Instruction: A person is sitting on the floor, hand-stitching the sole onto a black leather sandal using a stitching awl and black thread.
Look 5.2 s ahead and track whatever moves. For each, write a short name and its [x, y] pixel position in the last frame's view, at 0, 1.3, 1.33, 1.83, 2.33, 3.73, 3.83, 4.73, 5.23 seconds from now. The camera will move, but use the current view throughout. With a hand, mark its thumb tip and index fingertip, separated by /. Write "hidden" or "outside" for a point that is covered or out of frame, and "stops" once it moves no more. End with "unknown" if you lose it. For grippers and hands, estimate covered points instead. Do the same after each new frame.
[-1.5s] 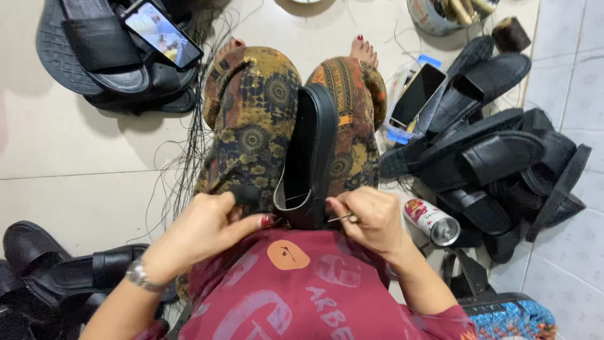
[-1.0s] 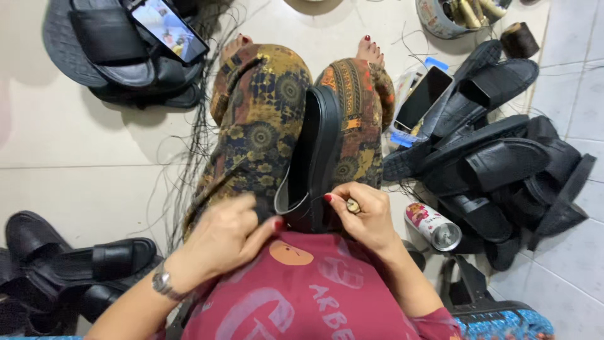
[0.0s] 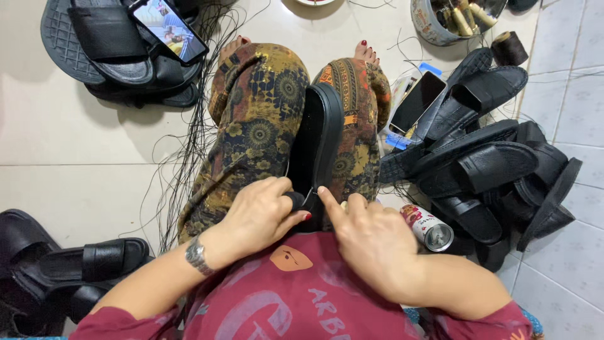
wooden-handled stitching awl: [343, 204] hidden hidden [380, 204] [560, 228] [353, 195] [355, 196] [363, 202] [350, 194]
black leather sandal: [314, 156] [312, 156] [312, 156] [312, 156] [312, 156] [312, 156] [315, 154] [330, 150] [326, 146]
black stitching thread: [289, 170] [292, 185] [293, 186] [327, 195] [401, 191] [295, 186] [285, 170] [298, 175] [296, 173]
left hand: [309, 216]/[280, 213] [261, 177]/[266, 158] [261, 177]/[266, 161] [274, 189]/[279, 184] [166, 152]/[161, 149] [248, 184]/[234, 160] [305, 222]/[289, 190] [320, 213]/[301, 219] [306, 208]/[299, 221]
right hand: [346, 220]/[323, 190] [379, 230]/[356, 215] [370, 230]/[353, 209] [366, 199]/[366, 202] [543, 199]/[553, 195] [356, 205]/[338, 187] [352, 204]/[333, 187] [363, 216]/[337, 189] [348, 206]/[328, 191]

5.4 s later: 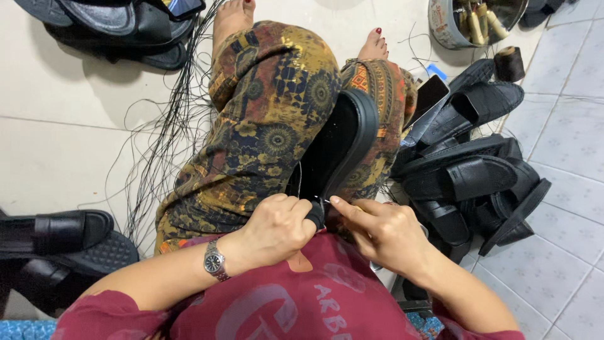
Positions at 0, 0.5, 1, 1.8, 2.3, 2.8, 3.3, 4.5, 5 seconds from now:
wooden-handled stitching awl: [351, 208] [342, 213] [332, 210] [369, 219] [383, 219] [390, 230] [388, 223] hidden [367, 212]
black leather sandal: [336, 155] [330, 169] stops
black stitching thread: [300, 178] [301, 207] [309, 209] [312, 201] [322, 205] [310, 206] [306, 195] [294, 200] [302, 204]
left hand: [307, 219]/[296, 232] [251, 200]/[236, 206] [287, 224]/[288, 222] [288, 202]/[290, 195] [289, 202]/[287, 194] [258, 193]/[251, 189] [263, 207]/[264, 187] [108, 202]/[136, 164] [267, 156]/[244, 139]
right hand: [347, 222]/[333, 206] [341, 218]/[345, 207] [331, 224]/[334, 208] [348, 226]/[349, 226] [363, 239]/[362, 237] [403, 213]/[404, 206] [389, 227]/[375, 190] [377, 279]/[342, 259] [368, 228]/[339, 199]

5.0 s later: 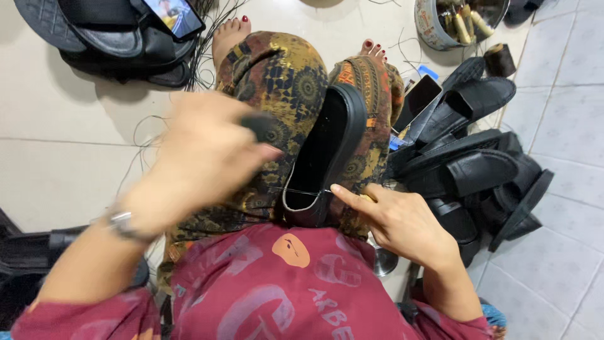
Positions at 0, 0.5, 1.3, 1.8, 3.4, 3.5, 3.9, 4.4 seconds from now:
wooden-handled stitching awl: [364, 198] [358, 193] [336, 192] [333, 193] [490, 213] [581, 247] [355, 212] [356, 208]
black stitching thread: [300, 192] [302, 191] [308, 192] [307, 193] [300, 181] [301, 180] [300, 189] [319, 193]
left hand: [265, 148]/[243, 132] [339, 166]/[311, 149] [296, 203]/[275, 196] [293, 199]/[295, 193] [157, 122]/[143, 110] [103, 93]/[57, 99] [258, 183]/[232, 193] [301, 193]/[297, 209]
right hand: [366, 215]/[336, 187] [359, 210]/[334, 192] [346, 208]/[334, 191] [342, 204]/[334, 194] [527, 205]/[506, 221] [601, 250]/[600, 244] [330, 212]/[331, 194] [333, 201]/[333, 208]

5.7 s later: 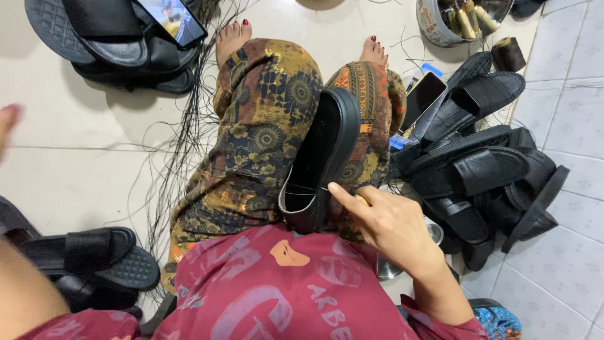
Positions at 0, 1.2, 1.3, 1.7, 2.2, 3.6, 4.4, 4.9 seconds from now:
wooden-handled stitching awl: [359, 199] [340, 195] [339, 194] [336, 193] [382, 219] [383, 216] [372, 202] [366, 193]
black stitching thread: [298, 189] [311, 189] [310, 189] [308, 192] [325, 193] [307, 189] [305, 186] [304, 183]
left hand: [40, 101]/[47, 110] [307, 197]/[275, 189] [298, 204]/[270, 201] [291, 200]/[292, 194] [296, 196]/[309, 183] [283, 193]/[275, 186] [241, 189]/[261, 194] [234, 128]/[211, 124]
right hand: [356, 215]/[334, 186] [342, 210]/[334, 190] [344, 211]/[340, 194] [343, 206]/[337, 194] [363, 227]/[356, 204] [377, 202]/[367, 178] [350, 289]/[321, 271] [371, 207]/[340, 182]

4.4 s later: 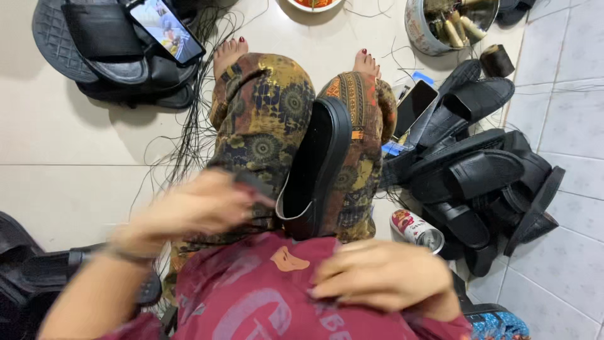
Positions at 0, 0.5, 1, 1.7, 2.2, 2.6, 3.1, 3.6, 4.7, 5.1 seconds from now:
wooden-handled stitching awl: [363, 204] [356, 195] [350, 198] [343, 192] [339, 193] [355, 202] [373, 216] [359, 219] [352, 212] [351, 207]
black stitching thread: [296, 190] [295, 188] [296, 191] [292, 192] [292, 185] [312, 194] [327, 204] [298, 193] [309, 203] [312, 187]
left hand: [233, 195]/[254, 200] [225, 136]/[203, 133] [326, 175]/[295, 157] [325, 173]/[299, 157] [282, 226]/[282, 227] [300, 207]/[292, 210] [310, 195]/[315, 166] [282, 210]/[276, 203] [292, 207]/[270, 209] [305, 147]/[307, 163]
right hand: [340, 290]/[311, 273] [362, 209]/[330, 185] [354, 214]/[327, 184] [343, 204]/[324, 187] [345, 205]/[340, 188] [363, 224]/[334, 196] [340, 227]/[345, 222] [340, 220]/[325, 208] [329, 214]/[336, 195] [327, 197]/[325, 200]

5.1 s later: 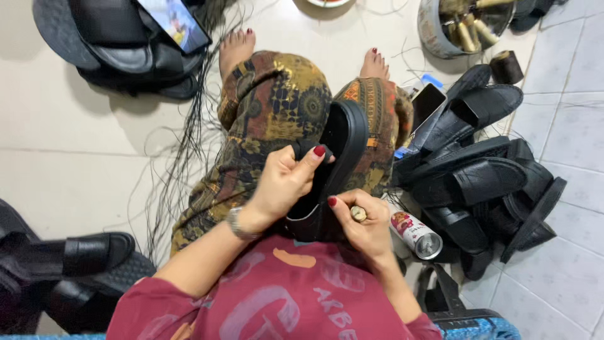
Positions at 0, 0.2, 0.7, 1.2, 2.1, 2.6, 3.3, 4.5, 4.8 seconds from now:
wooden-handled stitching awl: [358, 213] [346, 289] [368, 205] [361, 206] [341, 202] [344, 197] [393, 234] hidden [359, 212]
black stitching thread: [319, 193] [312, 191] [302, 188] [303, 190] [309, 196] [313, 192] [347, 206] [337, 198] [328, 203]
left hand: [314, 153]/[315, 169] [305, 209]/[320, 222] [79, 111]/[38, 115] [338, 179]/[310, 155] [301, 208]/[276, 212] [296, 224]/[287, 221] [313, 204]/[320, 186] [165, 147]/[168, 131] [313, 194]/[302, 204]
right hand: [333, 202]/[332, 206] [329, 287]/[320, 276] [374, 220]/[342, 191] [361, 223]/[339, 188] [348, 214]/[344, 200] [346, 208]/[346, 195] [390, 248]/[380, 207] [586, 209]/[590, 211] [337, 206]/[341, 209]

